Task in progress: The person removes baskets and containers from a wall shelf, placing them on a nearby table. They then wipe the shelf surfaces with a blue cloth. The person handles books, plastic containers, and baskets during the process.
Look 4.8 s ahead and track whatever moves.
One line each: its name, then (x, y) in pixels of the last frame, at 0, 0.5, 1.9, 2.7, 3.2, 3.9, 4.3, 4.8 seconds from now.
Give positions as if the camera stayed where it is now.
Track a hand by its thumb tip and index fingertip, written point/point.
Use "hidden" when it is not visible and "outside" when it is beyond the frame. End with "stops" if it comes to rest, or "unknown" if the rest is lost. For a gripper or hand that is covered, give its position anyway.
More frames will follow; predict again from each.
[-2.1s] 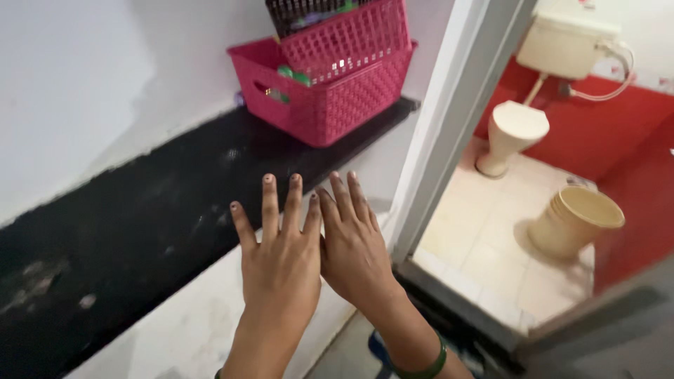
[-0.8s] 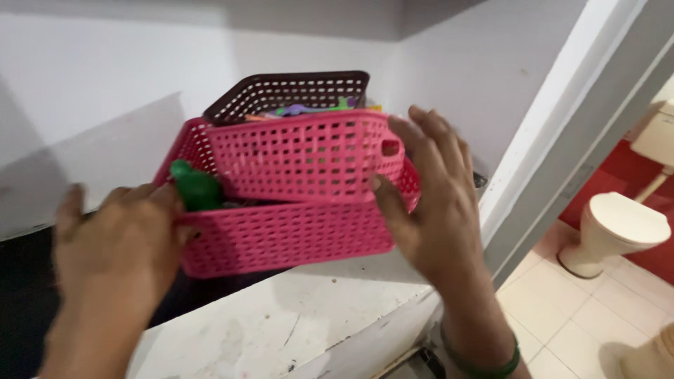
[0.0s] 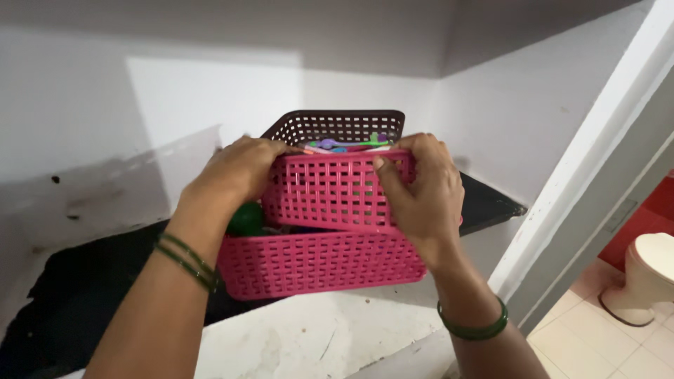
small pink basket with yellow book: (337, 189) (363, 195) hidden outside outside outside outside outside
dark brown basket of toothbrushes: (337, 132) (344, 106) outside outside outside outside outside hidden
left hand: (252, 177)/(291, 155) (266, 148)/(276, 127) outside outside outside outside unknown
right hand: (378, 159)/(397, 155) (452, 159)/(469, 158) unknown

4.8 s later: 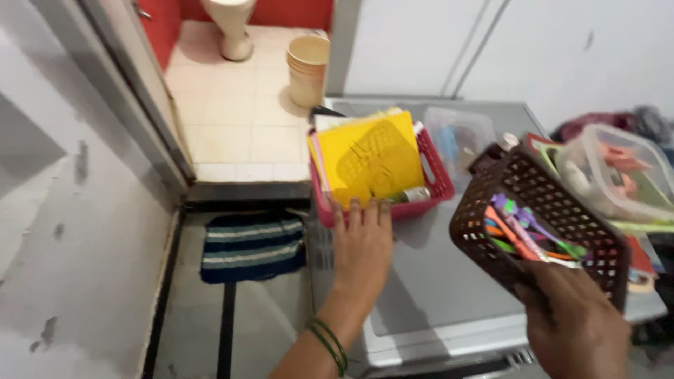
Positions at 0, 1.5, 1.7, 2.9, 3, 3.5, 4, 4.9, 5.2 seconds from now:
large pink plastic basket: hidden outside outside outside (25, 163) (336, 144) outside outside outside
small pink basket with yellow book: (377, 171) (456, 118) stops
dark brown basket of toothbrushes: (539, 234) (502, 196) stops
stack of beige tray, books, green basket and clear container: (611, 189) (611, 189) (611, 189) (611, 189) (611, 189) (611, 189) (611, 189) (611, 189) (653, 164)
left hand: (386, 227)/(384, 195) (224, 272)/(217, 208) (9, 333)/outside unknown
right hand: (523, 285)/(529, 260) (271, 237)/(275, 182) (67, 258)/(36, 178) (138, 295)/(105, 275) (218, 280)/(194, 265) (527, 300)/(578, 288) outside outside outside

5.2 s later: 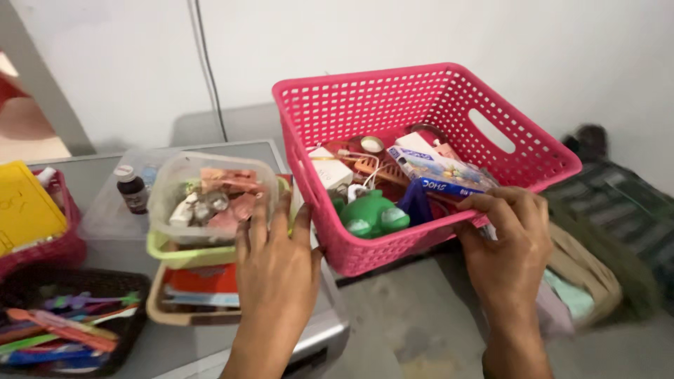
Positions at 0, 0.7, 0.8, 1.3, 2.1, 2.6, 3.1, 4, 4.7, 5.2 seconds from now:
large pink plastic basket: (411, 166) (305, 100) (302, 96) (264, 104) (204, 134) (199, 142) (212, 131) (222, 114) (222, 114) hidden
stack of beige tray, books, green basket and clear container: (216, 226) (198, 212) (200, 215) (191, 241) (234, 205) (234, 205) (234, 205) (234, 205) (234, 205) hidden
left hand: (317, 253)/(303, 203) (270, 239)/(255, 223) (268, 243)/(255, 231) (253, 278)/(231, 262) (269, 158)/(245, 140) (255, 164)/(236, 149) (271, 172)/(243, 140) outside outside unknown
right hand: (457, 226)/(470, 205) (364, 124)/(368, 104) (352, 116)/(356, 96) (310, 118)/(311, 100) (277, 142)/(265, 125) (269, 140)/(253, 134) (275, 151)/(248, 127) outside outside outside

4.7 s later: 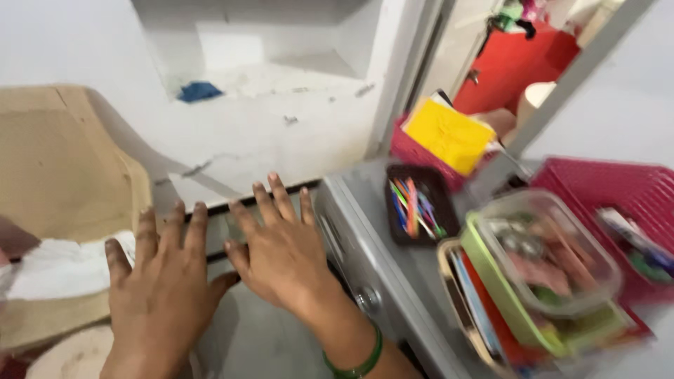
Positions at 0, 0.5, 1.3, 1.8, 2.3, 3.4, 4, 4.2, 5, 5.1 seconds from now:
left hand: (234, 275)/(198, 202) (198, 168)/(169, 113) (192, 62)/(185, 25) outside outside outside outside outside (312, 17)/outside (321, 22)/outside
right hand: (227, 241)/(235, 198) (194, 142)/(198, 117) (193, 46)/(200, 31) outside outside outside outside outside (311, 5)/outside (320, 14)/(327, 8)

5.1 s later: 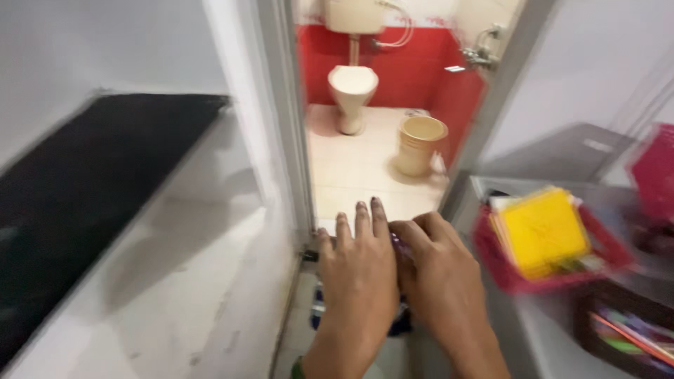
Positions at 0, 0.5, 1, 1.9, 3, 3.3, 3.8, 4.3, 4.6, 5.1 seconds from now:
small purple object: (399, 244) (658, 324) hidden hidden hidden hidden hidden hidden hidden hidden
blue cloth: outside outside outside outside outside outside outside outside (24, 292) outside
left hand: (383, 250)/(370, 195) (624, 352)/(616, 292) (637, 354)/(632, 294) outside outside outside outside outside outside outside
right hand: (396, 247)/(392, 228) (637, 331)/(631, 311) (631, 328)/(633, 306) outside/(224, 375) outside outside outside outside outside outside

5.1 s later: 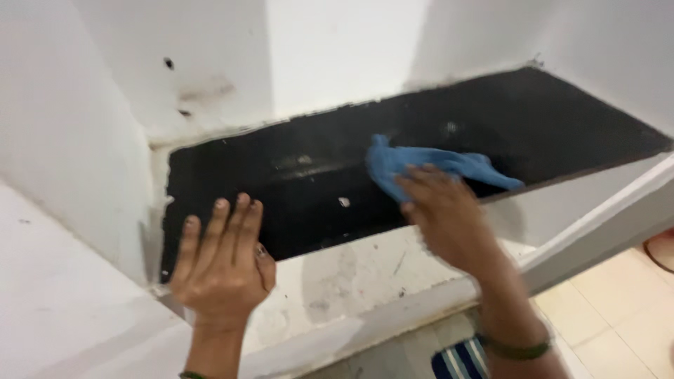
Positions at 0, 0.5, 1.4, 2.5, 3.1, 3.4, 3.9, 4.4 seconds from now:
blue cloth: (432, 171) (315, 204) (475, 166) (530, 116) (520, 94) (509, 90) (503, 87) (502, 87)
left hand: (251, 237)/(254, 204) (350, 225)/(333, 191) (440, 229)/(403, 180) (518, 191)/(472, 142) (535, 190)/(496, 144) (528, 187)/(496, 139) (513, 185)/(481, 148) (497, 191)/(465, 156)
right hand: (410, 207)/(402, 179) (268, 274)/(258, 244) (436, 206)/(414, 182) (505, 135)/(490, 114) (514, 82)/(501, 74) (498, 78)/(485, 81) (479, 106)/(478, 99) (502, 103)/(504, 92)

